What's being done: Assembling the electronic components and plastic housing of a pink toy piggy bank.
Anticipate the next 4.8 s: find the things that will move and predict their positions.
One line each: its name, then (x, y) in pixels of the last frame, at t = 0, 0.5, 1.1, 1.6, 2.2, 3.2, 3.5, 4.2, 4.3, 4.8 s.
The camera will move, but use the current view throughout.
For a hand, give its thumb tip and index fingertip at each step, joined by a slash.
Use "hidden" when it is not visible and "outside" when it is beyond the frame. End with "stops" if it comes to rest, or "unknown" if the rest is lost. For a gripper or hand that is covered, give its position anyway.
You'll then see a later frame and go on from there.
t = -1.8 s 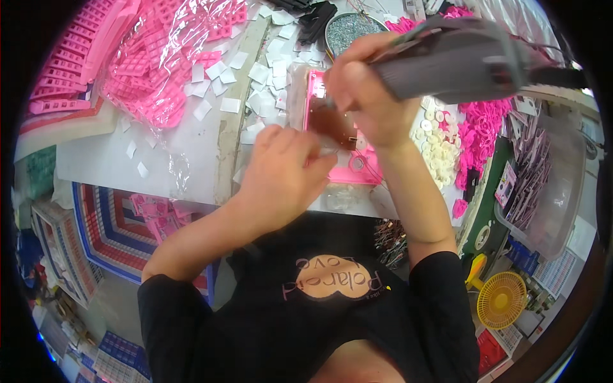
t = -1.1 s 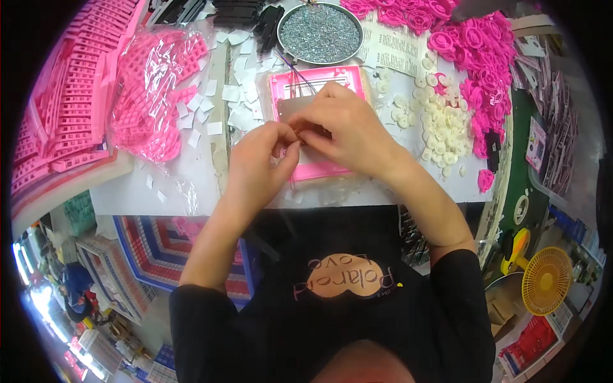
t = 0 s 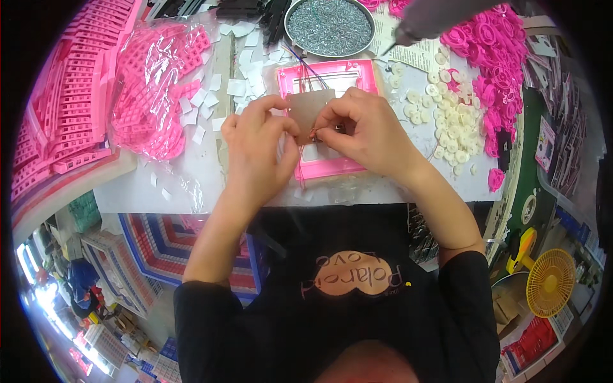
small brown circuit board: (312, 135) (313, 135) (318, 142) (311, 154) hidden (307, 152) (304, 154) (306, 155) (306, 151) hidden
small black switch with red wires: hidden hidden hidden hidden hidden hidden (272, 112) (310, 121) (310, 121) hidden
left hand: (294, 141)/(294, 133) (302, 146)/(301, 138) (312, 146)/(311, 140) (305, 132)/(309, 131) (303, 146)/(306, 141) (300, 180)/(306, 174) (275, 126)/(280, 117) (298, 131)/(304, 120) (297, 131)/(302, 121) (328, 150)/(333, 142)
right hand: (326, 134)/(325, 129) (324, 134)/(324, 128) (324, 155)/(322, 139) (326, 162)/(322, 153) (327, 166)/(323, 155) (333, 173)/(317, 151) (337, 170)/(316, 146) (342, 173)/(319, 156) (338, 170)/(318, 153) (359, 150)/(347, 135)

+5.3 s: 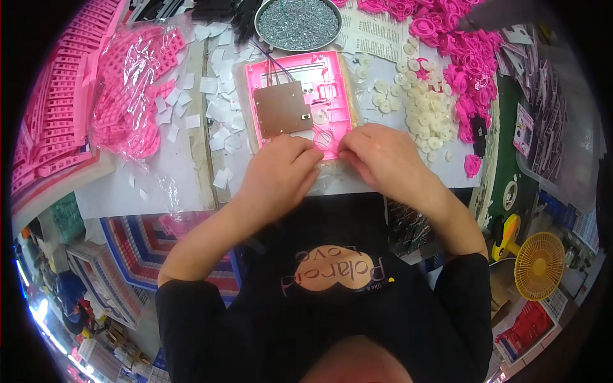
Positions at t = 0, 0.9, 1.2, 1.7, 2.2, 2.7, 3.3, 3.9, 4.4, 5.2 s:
small black switch with blue wires: (256, 43) (256, 43) (256, 43) (266, 52) (253, 54) (254, 51) (269, 60) (287, 71) hidden hidden
left hand: (314, 167)/(318, 157) (306, 173)/(336, 157) (310, 170)/(334, 156) (276, 64)/(263, 60) (249, 58)/(244, 43) (253, 58)/(251, 50) (261, 61)/(252, 59) (285, 78)/(286, 72) (304, 84)/(302, 83) (297, 77)/(291, 74)
right hand: (346, 155)/(347, 148) (368, 177)/(345, 152) (295, 71)/(305, 66) (298, 64)/(306, 60) (291, 109)/(280, 100) (303, 131)/(280, 114) (275, 32)/(256, 25) (319, 97)/(323, 93) (320, 110)/(328, 105) (318, 88)/(322, 83)

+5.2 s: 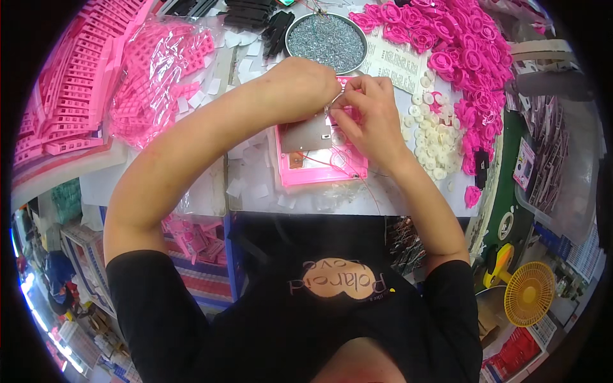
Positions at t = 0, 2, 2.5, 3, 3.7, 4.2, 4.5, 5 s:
small black switch with blue wires: hidden (312, 87) (316, 103) (306, 104) (295, 94) (301, 96) (302, 96) (302, 109)
light gray plastic bracket: hidden hidden hidden hidden hidden (343, 139) (325, 119) (312, 123)
left hand: (318, 98)/(313, 94) (305, 93)/(299, 87) (306, 106)/(307, 103) (302, 110)/(301, 109) (290, 103)/(287, 101) (292, 104)/(290, 96) (291, 103)/(291, 97) (295, 116)/(294, 109)
right hand: (338, 112)/(342, 107) (327, 107)/(329, 92) (322, 103)/(318, 84) outside (316, 132)/(309, 93) (355, 150)/(340, 113) (354, 125)/(336, 98) (335, 141)/(325, 105)

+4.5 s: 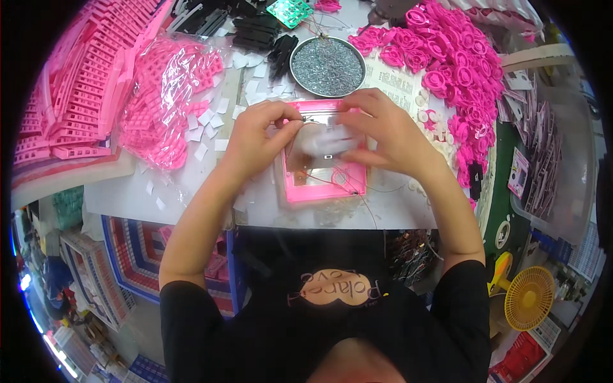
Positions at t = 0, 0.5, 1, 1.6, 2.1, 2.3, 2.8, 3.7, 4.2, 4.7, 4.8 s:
gray electric screwdriver: (393, 8) (393, 8) (393, 8) (393, 8) (393, 8) (393, 8) (516, 70) (500, 178) (499, 181) (500, 161) (497, 158)
small black switch with blue wires: (306, 119) (306, 130) (305, 139) hidden hidden hidden (312, 135) stops
light gray plastic bracket: (328, 141) (316, 144) (312, 148) (302, 148) (302, 151) (304, 150) (321, 136) (321, 136) (321, 136) (320, 142) (319, 142)
left hand: (295, 124)/(295, 118) (299, 137)/(298, 130) (296, 147)/(300, 141) (301, 133)/(294, 131) (305, 134)/(297, 130) (307, 130)/(298, 126) (326, 71)/(321, 67) (324, 170)/(329, 164) (330, 167)/(331, 161) (307, 134)/(301, 127) (307, 134)/(301, 129)
right hand: (353, 145)/(337, 120) (336, 160)/(327, 126) (333, 162)/(314, 135) (324, 158)/(316, 141) (327, 160)/(325, 144) (329, 164)/(322, 141) (514, 75)/(521, 54) (466, 200)/(454, 134) (463, 191)/(451, 131) (469, 165)/(456, 117) (469, 161)/(455, 113)

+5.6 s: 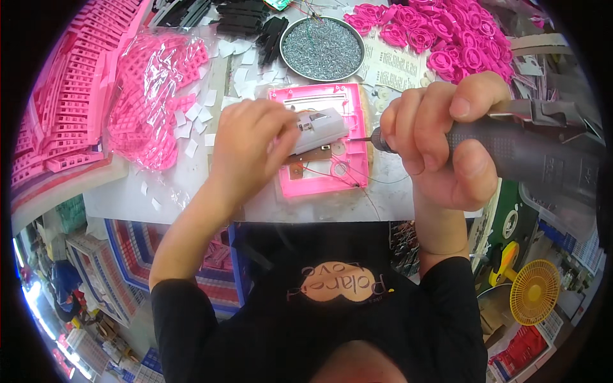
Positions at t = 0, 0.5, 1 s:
gray electric screwdriver: (508, 148) (468, 109) (433, 97)
light gray plastic bracket: (316, 131) (308, 132) (301, 134)
left hand: (295, 137)/(294, 121) (300, 152)/(298, 123) (303, 154)/(298, 125)
right hand: (477, 156)/(463, 95) (368, 107)/(365, 58) (299, 112)/(315, 79)

